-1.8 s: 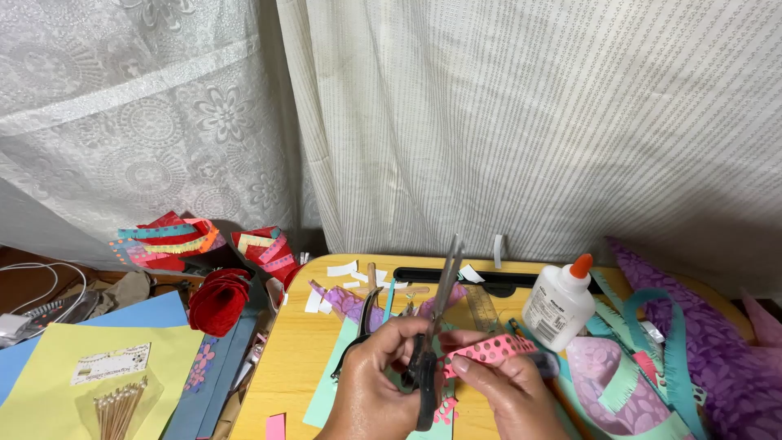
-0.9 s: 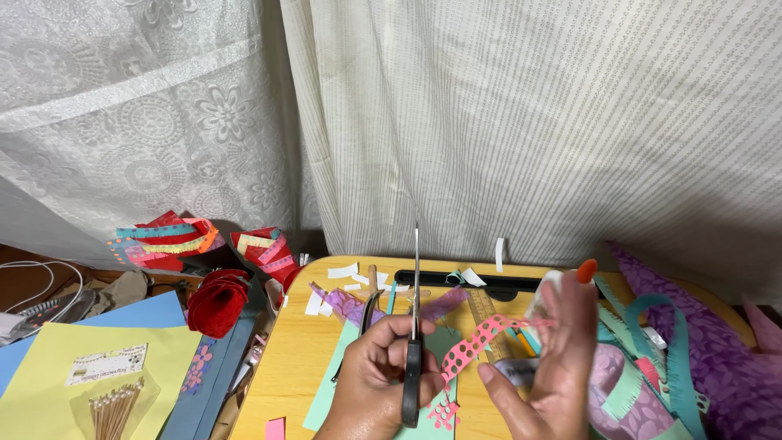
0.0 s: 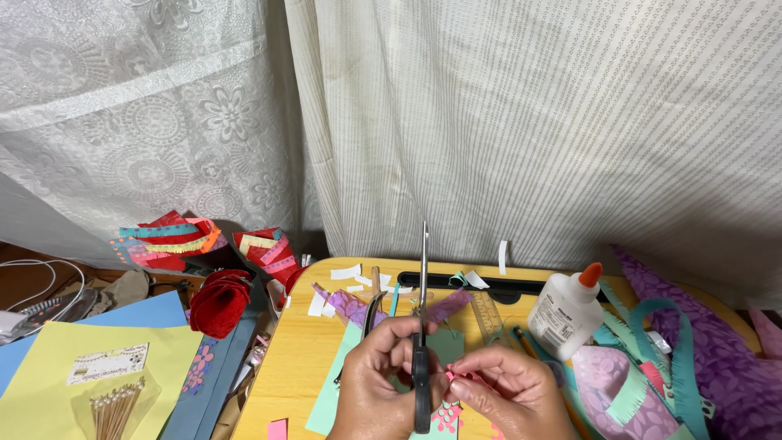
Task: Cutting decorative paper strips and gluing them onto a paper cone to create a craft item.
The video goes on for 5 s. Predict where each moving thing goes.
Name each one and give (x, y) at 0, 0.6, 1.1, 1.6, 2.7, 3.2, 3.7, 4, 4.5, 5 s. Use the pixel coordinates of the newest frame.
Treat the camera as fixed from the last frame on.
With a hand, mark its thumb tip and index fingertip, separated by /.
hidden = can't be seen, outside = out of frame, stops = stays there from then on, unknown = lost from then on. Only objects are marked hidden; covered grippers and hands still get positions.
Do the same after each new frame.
black-handled scissors: (422, 330) (406, 347) (419, 359) (423, 360) (433, 375) (434, 373) (437, 379) (433, 375) stops
long pink hole-punched paper strip: (457, 376) (504, 342) (500, 342) (510, 346) (514, 354) (516, 354) (518, 359) (520, 355) stops
left hand: (449, 377)/(436, 332) (351, 393)/(400, 334) (365, 403)/(413, 341) (368, 401)/(416, 342) (379, 413)/(430, 361) (379, 414)/(430, 359) (387, 418)/(435, 371) (379, 416)/(430, 363) (377, 414)/(426, 356) (384, 413)/(432, 354)
right hand: (457, 388)/(455, 372) (483, 351)/(491, 333) (488, 354)/(492, 331) (490, 351)/(502, 341) (487, 358)/(489, 345) (486, 363)/(486, 348) (494, 370)/(491, 349) (484, 361)/(491, 349) (495, 362)/(494, 344) (496, 359)/(498, 348)

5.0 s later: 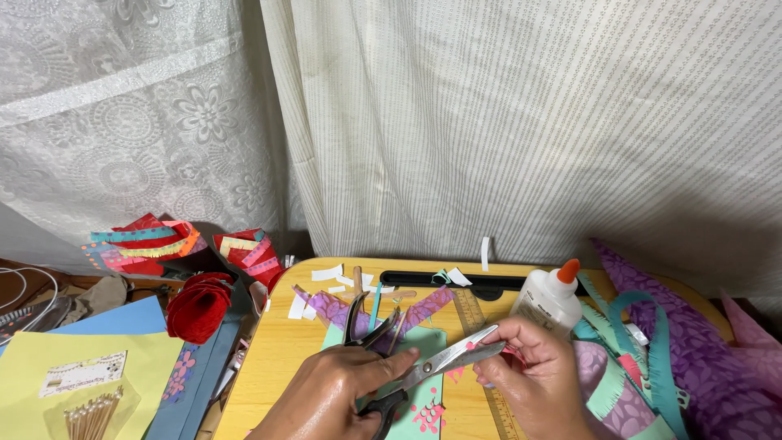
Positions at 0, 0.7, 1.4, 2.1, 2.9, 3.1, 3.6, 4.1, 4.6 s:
black-handled scissors: (422, 370) (425, 373) (428, 372) (375, 340) (364, 313) (346, 290) (372, 288) (397, 310) (416, 302)
long pink hole-punched paper strip: (510, 352) (508, 354) (511, 352) (495, 364) (490, 362) (485, 362) (464, 350) (448, 356) (442, 336)
left hand: (370, 414)/(417, 353) (372, 417)/(422, 359) (374, 419)/(427, 360) (367, 333)/(379, 320) (347, 312)/(364, 290) (296, 306)/(325, 273) (336, 322)/(327, 324) (348, 328)/(350, 328) (372, 298)/(371, 297)
right hand: (481, 356)/(483, 345) (477, 353)/(479, 349) (478, 348)/(479, 345) (486, 321)/(477, 333) (487, 317)/(461, 325) (485, 321)/(465, 318) (465, 336)/(457, 317) (458, 358)/(445, 339) (459, 364)/(446, 355)

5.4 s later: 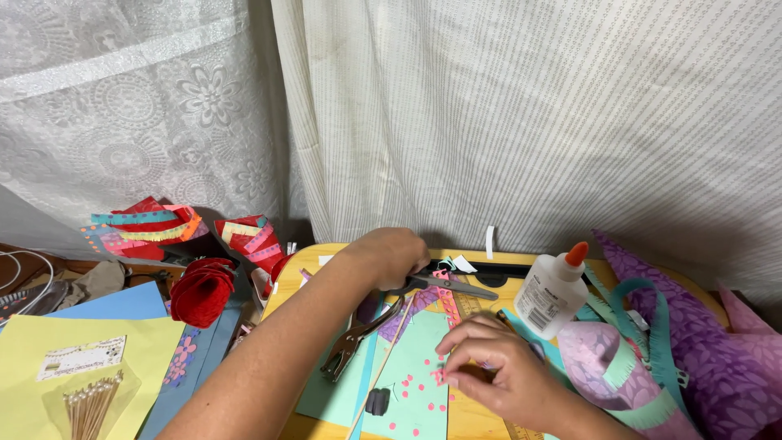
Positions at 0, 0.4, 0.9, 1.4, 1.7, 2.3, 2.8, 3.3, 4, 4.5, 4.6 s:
black-handled scissors: (431, 281) (435, 281) (431, 284) (435, 299) (420, 284) (442, 226) (459, 232) (473, 250) (436, 351) (434, 355) (435, 358)
long pink hole-punched paper strip: (451, 310) (451, 310) (451, 310) (451, 310) (451, 310) (451, 310) (473, 325) (482, 353) (462, 354) (469, 365) (470, 363)
small lacy pink paper scrap: (441, 375) (445, 352) (438, 349) (441, 353) hidden hidden hidden hidden (402, 290) stops
tiny bent dark wire: (444, 370) (442, 359) (440, 345) (429, 347) (422, 348) (407, 350) stops
left hand: (392, 266)/(400, 277) (395, 275)/(402, 273) (424, 328)/(417, 294) (441, 350)/(445, 321) (428, 335)/(428, 303) (424, 265)/(433, 243) (459, 283)/(458, 256) (473, 307)/(476, 273) (401, 418)/(416, 336) (395, 424)/(417, 339) (394, 423)/(419, 341)
right hand: (444, 374)/(449, 377) (450, 353)/(448, 354) (448, 355)/(444, 345) (458, 353)/(450, 336) (466, 340)/(461, 338) (497, 321)/(479, 312) (483, 309)/(471, 296) (484, 327)/(476, 329) (490, 326)/(474, 321) (488, 333)/(481, 336) (490, 332)/(479, 333)

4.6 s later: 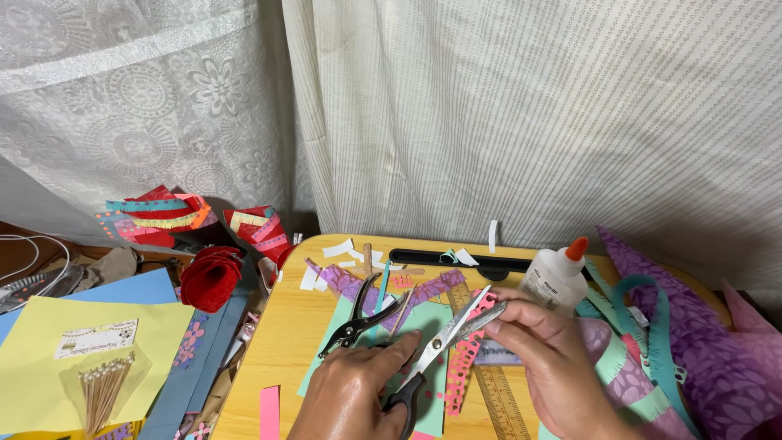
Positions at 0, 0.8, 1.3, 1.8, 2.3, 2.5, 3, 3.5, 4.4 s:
black-handled scissors: (433, 348) (428, 363) (433, 373) (385, 300) (382, 278) (386, 274) (389, 273) (390, 272) (397, 267)
long pink hole-punched paper strip: (464, 352) (453, 362) (454, 369) (487, 307) (476, 295) (473, 288) (452, 277) stops
left hand: (390, 410)/(417, 331) (392, 428)/(424, 344) outside/(436, 372) (401, 354)/(401, 323) (357, 315)/(353, 281) (361, 317)/(360, 276) (364, 316)/(369, 270) (365, 316)/(370, 270) (385, 311)/(387, 271)
right hand: (488, 325)/(477, 325) (475, 339)/(461, 333) (469, 338)/(461, 332) (505, 289)/(499, 286) (504, 297)/(491, 296) (486, 316)/(494, 328) (449, 358)/(443, 362) (451, 359)/(447, 362) (447, 343)/(445, 350)

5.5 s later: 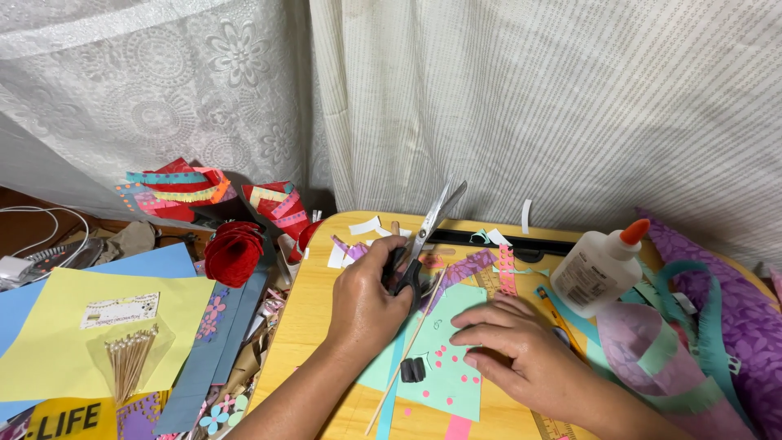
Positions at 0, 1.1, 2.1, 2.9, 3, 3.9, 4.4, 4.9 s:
black-handled scissors: (418, 243) (419, 245) (462, 274) (443, 262) (442, 263) (428, 250) (435, 255) (463, 274)
tiny bent dark wire: (436, 324) hidden (456, 324) (457, 321) (456, 321) (437, 328) (437, 328) hidden
left hand: (401, 291)/(405, 245) (402, 289)/(405, 245) (461, 327)/(460, 280) (457, 309)/(445, 266) (454, 307)/(444, 268) (441, 290)/(432, 257) (444, 295)/(438, 263) (460, 313)/(460, 274)
right hand: (465, 356)/(455, 347) (449, 350)/(444, 359) (460, 329)/(469, 261) (465, 320)/(468, 265) (465, 319)/(467, 262) (466, 341)/(465, 347) (463, 328)/(468, 335) (466, 308)/(470, 321)

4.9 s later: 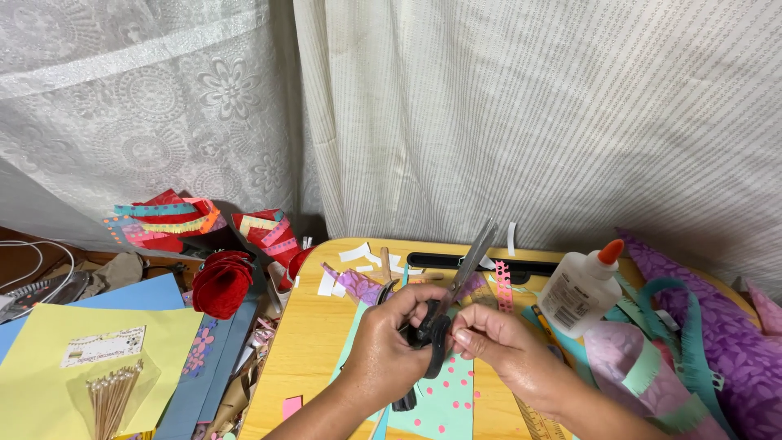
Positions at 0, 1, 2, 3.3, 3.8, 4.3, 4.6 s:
black-handled scissors: (451, 298) (436, 288) (403, 264) (424, 285) (433, 285) (431, 286) (428, 291)
tiny bent dark wire: hidden hidden (430, 355) (444, 330) stops
left hand: (449, 338)/(449, 298) (449, 334)/(437, 288) (425, 302)/(407, 269) (443, 336)/(431, 291) (449, 329)/(434, 291) (448, 331)/(432, 293) (450, 336)/(442, 297)
right hand: (456, 333)/(460, 345) (457, 351)/(450, 337) (443, 364)/(436, 368) (457, 329)/(449, 328) (455, 336)/(453, 335) (450, 338)/(449, 333) (454, 339)/(452, 342)

